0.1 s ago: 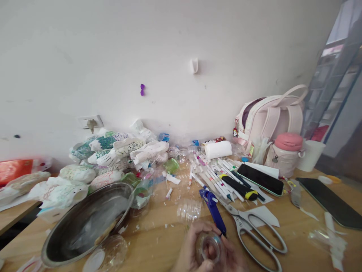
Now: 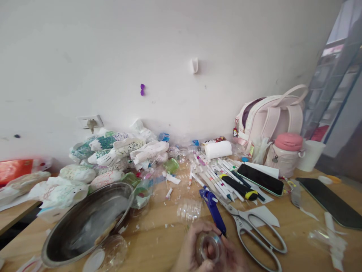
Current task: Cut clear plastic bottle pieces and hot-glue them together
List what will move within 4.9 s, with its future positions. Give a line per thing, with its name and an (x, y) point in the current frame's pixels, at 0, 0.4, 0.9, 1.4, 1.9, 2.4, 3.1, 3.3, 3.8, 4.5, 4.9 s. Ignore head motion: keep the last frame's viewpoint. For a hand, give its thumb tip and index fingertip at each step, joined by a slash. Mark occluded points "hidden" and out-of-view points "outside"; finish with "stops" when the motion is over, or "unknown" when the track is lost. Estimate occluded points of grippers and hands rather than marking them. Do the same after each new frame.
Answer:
clear plastic bottle top piece: (209, 249) (208, 247) (199, 234) (185, 209) (183, 209) (183, 214) stops
blue hot glue gun: (212, 206) (212, 206) (212, 206) (214, 192) (220, 198) (218, 201) stops
left hand: (208, 271)/(213, 233) (209, 266)/(211, 232) (194, 235)/(200, 219) (172, 202)/(175, 200) (170, 200)/(171, 197) (173, 199)/(179, 205) stops

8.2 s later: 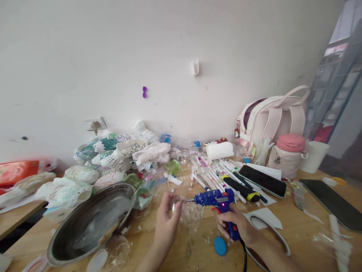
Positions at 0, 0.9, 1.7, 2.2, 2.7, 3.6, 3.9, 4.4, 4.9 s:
left hand: (181, 199)/(179, 202) (180, 200)/(178, 203) (180, 202)/(178, 202) (182, 204)/(180, 202) (181, 205)/(179, 202) (182, 209)/(182, 204) (182, 209)/(182, 204) (180, 205)/(180, 203) (179, 203)/(178, 201)

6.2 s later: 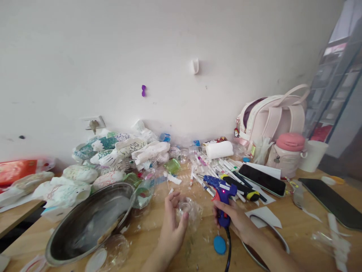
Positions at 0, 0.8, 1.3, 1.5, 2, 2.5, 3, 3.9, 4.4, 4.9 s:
blue hot glue gun: (223, 194) (220, 197) (223, 195) (221, 195) (222, 197) (222, 198) (223, 198) (222, 204) stops
left hand: (184, 209)/(178, 195) (196, 223)/(187, 201) (185, 212)/(184, 199) (184, 210)/(181, 199) (187, 211)/(185, 203) (188, 213)/(188, 205) (189, 213)/(188, 203) (179, 212)/(183, 202) stops
right hand: (214, 201)/(216, 210) (208, 216)/(209, 219) (211, 207)/(209, 214) (212, 209)/(211, 216) (213, 215)/(208, 209) (214, 214)/(209, 210) (219, 218)/(211, 212) (223, 226)/(218, 225) (225, 226)/(221, 225) (225, 226)/(221, 224)

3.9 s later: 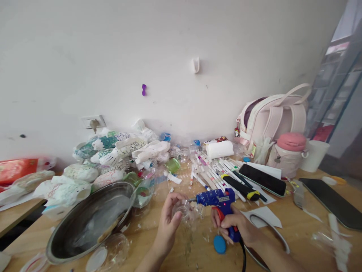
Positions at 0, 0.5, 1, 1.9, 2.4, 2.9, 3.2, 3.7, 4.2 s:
left hand: (179, 212)/(183, 201) (181, 213)/(182, 202) (181, 214)/(180, 201) (178, 207)/(177, 198) (175, 208)/(173, 192) (177, 203)/(171, 192) (178, 203)/(171, 192) stops

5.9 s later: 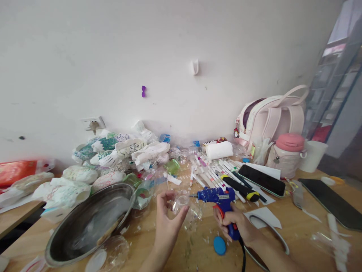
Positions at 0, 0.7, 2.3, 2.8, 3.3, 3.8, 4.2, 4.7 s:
clear plastic bottle top piece: (186, 209) (186, 207) (203, 210) (206, 219) (205, 214) (203, 214) stops
blue hot glue gun: (223, 202) (223, 203) (221, 194) stops
right hand: (224, 222)/(221, 221) (225, 225)/(221, 223) (216, 212)/(214, 215) (218, 217)/(214, 221) (218, 214)/(213, 217) (217, 214)/(214, 217) (215, 216)/(215, 219) (214, 216)/(212, 219)

